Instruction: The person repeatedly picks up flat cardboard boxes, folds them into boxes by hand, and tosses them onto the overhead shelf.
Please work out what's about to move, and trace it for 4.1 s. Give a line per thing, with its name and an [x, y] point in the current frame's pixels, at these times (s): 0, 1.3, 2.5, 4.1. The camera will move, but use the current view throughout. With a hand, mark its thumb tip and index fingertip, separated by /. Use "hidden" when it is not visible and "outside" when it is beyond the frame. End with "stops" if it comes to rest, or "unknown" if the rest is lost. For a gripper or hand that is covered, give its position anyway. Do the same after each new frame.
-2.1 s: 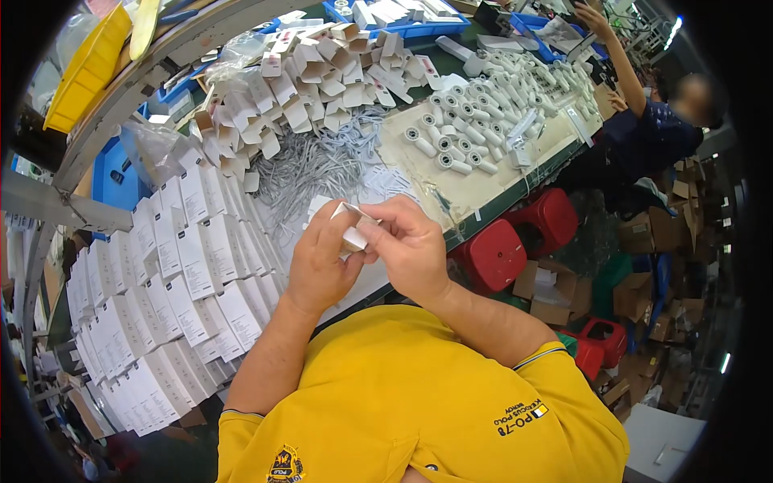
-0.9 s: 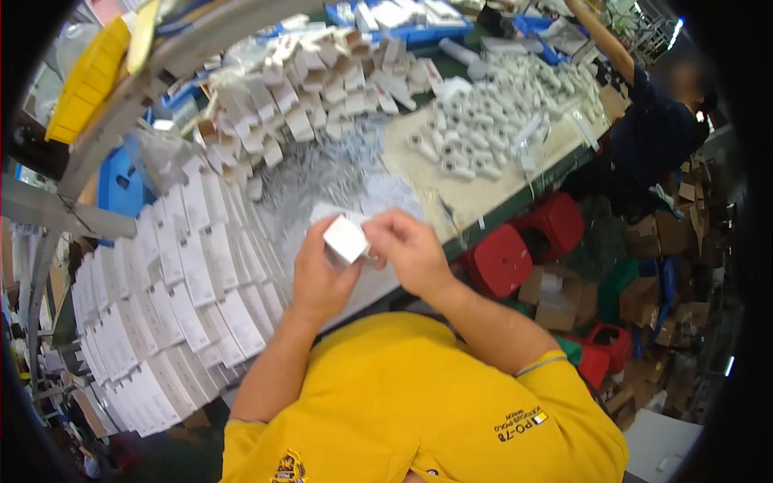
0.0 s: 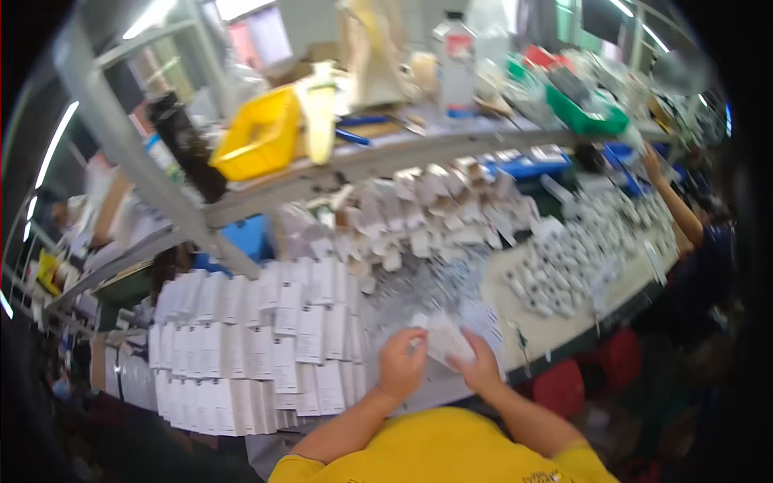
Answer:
black thermos bottle: [188, 149] [188, 149] [173, 162] hidden
black and steel thermos lid: [162, 106] [162, 106] [141, 104] hidden
left hand: [425, 344]/[425, 334] [341, 446]/[347, 421] [175, 136]/[145, 137] [397, 446]/[391, 418]
right hand: [451, 357]/[464, 329] [459, 410]/[453, 395] [446, 405]/[443, 395] outside

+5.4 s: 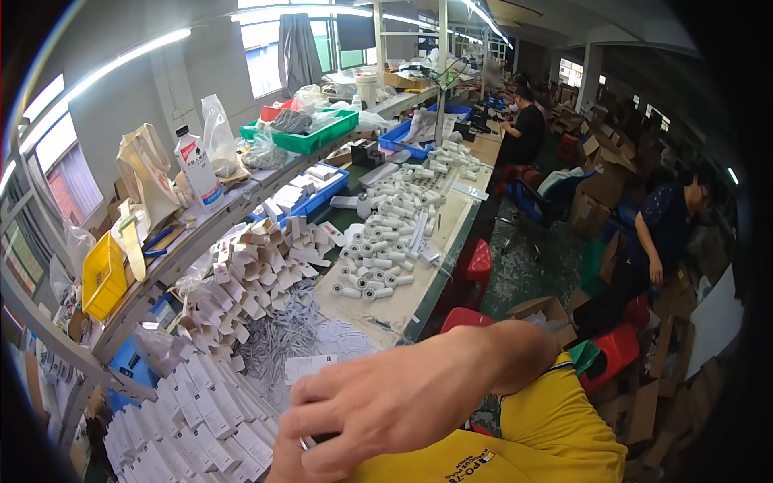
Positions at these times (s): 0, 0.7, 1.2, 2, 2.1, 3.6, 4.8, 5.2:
black thermos bottle: hidden [395, 407] [394, 374] [388, 378] [394, 374] [380, 351] [389, 352] [415, 349]
black and steel thermos lid: [321, 440] [427, 343] hidden hidden hidden hidden [443, 296] [451, 285]
left hand: [308, 477]/outside [446, 439]/[422, 386] [454, 431]/[433, 427] [462, 463]/[444, 453] [459, 461]/[449, 447] [447, 428]/[443, 413] [426, 371]/[434, 338] [424, 377]/[422, 326]
right hand: [369, 443]/[343, 450] [427, 367]/[407, 333] unknown

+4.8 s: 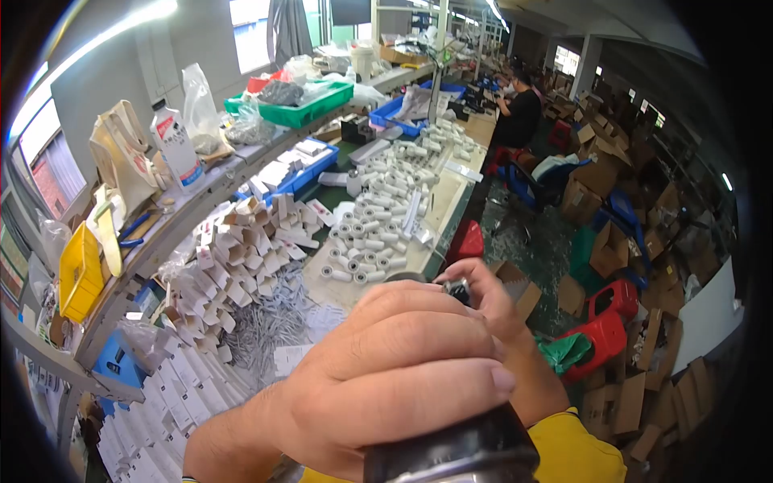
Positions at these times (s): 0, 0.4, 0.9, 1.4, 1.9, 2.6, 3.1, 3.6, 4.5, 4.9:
black thermos bottle: [437, 405] [428, 358] [394, 377] [380, 377] [370, 384] [249, 381] [50, 334] [46, 318] [61, 327] [61, 327]
black and steel thermos lid: [455, 293] [483, 288] [404, 346] [379, 348] [353, 372] [211, 378] [14, 294] [15, 284] [41, 291] hidden
left hand: [482, 422]/[502, 390] [439, 387]/[436, 331] [403, 397]/[408, 344] [399, 403]/[400, 346] [385, 410]/[385, 357] [256, 404]/[206, 366] [42, 309]/[25, 312] [36, 292]/[17, 298] [75, 341]/[63, 347] outside
right hand: [447, 328]/[449, 270] [481, 349]/[477, 254] [432, 378]/[379, 359] [403, 380]/[360, 351] [389, 408]/[341, 363] [248, 401]/[207, 353] [302, 350]/[283, 333] [329, 345]/[317, 331] [318, 358]/[323, 355] [314, 416]/[320, 418]

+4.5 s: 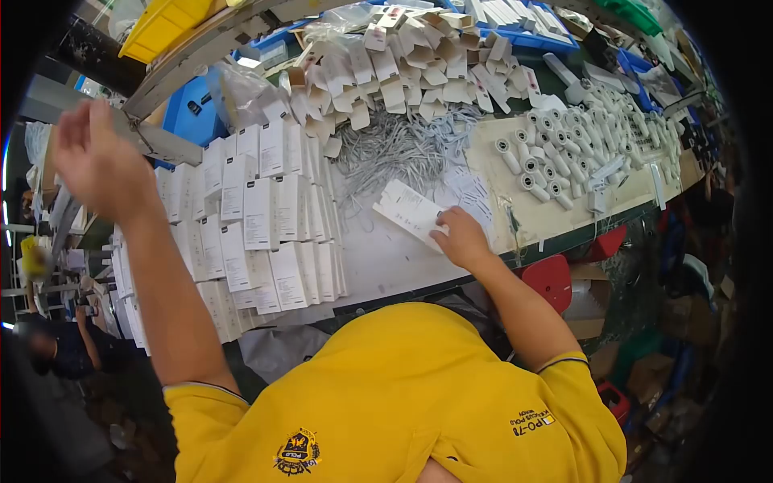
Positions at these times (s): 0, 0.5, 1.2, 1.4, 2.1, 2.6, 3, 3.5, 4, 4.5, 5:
small white cardboard box: [413, 214] [413, 214] [408, 205] [404, 206] [400, 247] [408, 245] [411, 247] [413, 239] [408, 246] [405, 247] [412, 249]
left hand: [94, 106]/[80, 114] [297, 374]/[308, 378] [290, 372]/[300, 361] [291, 370]/[298, 353] [400, 276]/[393, 223] [408, 258]/[382, 206] [410, 260]/[401, 219] [408, 257]/[412, 228] [407, 262]/[406, 227] [404, 265]/[397, 227] [409, 267]/[406, 225]
right hand: [435, 233]/[442, 233] [385, 298]/[386, 297] [409, 234]/[414, 195] [408, 230]/[414, 191] [392, 294]/[395, 233] [399, 282]/[413, 222] [399, 281]/[410, 227] [423, 245]/[421, 229] [417, 249]/[418, 236] [408, 252]/[411, 239] [418, 251]/[421, 242]

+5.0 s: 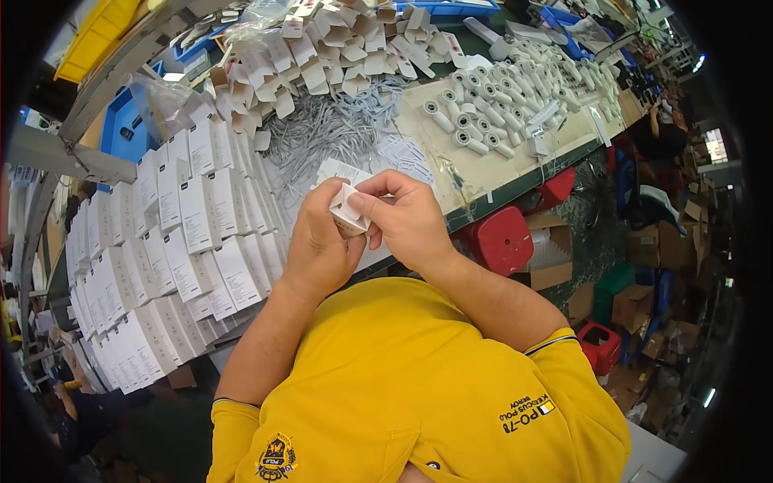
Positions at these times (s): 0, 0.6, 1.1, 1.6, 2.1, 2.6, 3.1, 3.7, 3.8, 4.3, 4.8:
small white cardboard box: [351, 210] [366, 209] [361, 194] [379, 161] outside hidden hidden hidden hidden hidden hidden
small white cardboard box: [342, 175] [342, 175] [342, 175] [342, 175] [342, 175] [342, 175] [342, 175] [351, 184] [353, 182] [346, 188] [368, 172]
left hand: [353, 231]/[338, 183] [364, 233]/[357, 178] [369, 218]/[346, 168] [358, 201]/[349, 190] [350, 241]/[346, 236] [376, 240]/[371, 236] [343, 255]/[342, 247] [342, 254]/[341, 245] [346, 251]/[345, 242] [352, 210]/[331, 167] [369, 197]/[349, 155]
right hand: [356, 207]/[358, 197] [372, 206]/[375, 203] [383, 194]/[381, 185] [386, 185]/[390, 165] outside/[412, 3] [357, 199]/[364, 157] [349, 200]/[353, 165] [359, 205]/[357, 174] [359, 204]/[358, 172] [346, 229]/[346, 171] [365, 223]/[361, 163]

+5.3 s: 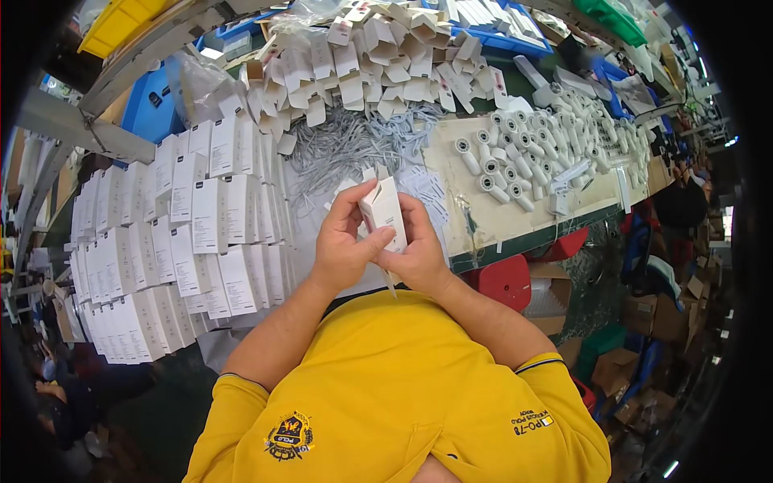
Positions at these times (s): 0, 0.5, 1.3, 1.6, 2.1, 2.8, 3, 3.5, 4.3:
small white cardboard box: [384, 219] [384, 214] [383, 221] [387, 217] [387, 212] [383, 219] [424, 169] hidden hidden
left hand: [384, 233]/[369, 185] [386, 231]/[384, 194] [386, 246]/[381, 197] [383, 237]/[382, 189] [387, 238]/[382, 187] [385, 220]/[366, 176] [365, 220]/[353, 193] [344, 256]/[343, 250] [342, 264]/[340, 252]
right hand: [368, 256]/[386, 197] [399, 213]/[397, 188] [396, 225]/[398, 212] [393, 218]/[395, 207] [396, 213]/[398, 208] [383, 265]/[386, 223] [415, 194]/[428, 176] [414, 110]/[437, 97] [367, 234]/[373, 192]

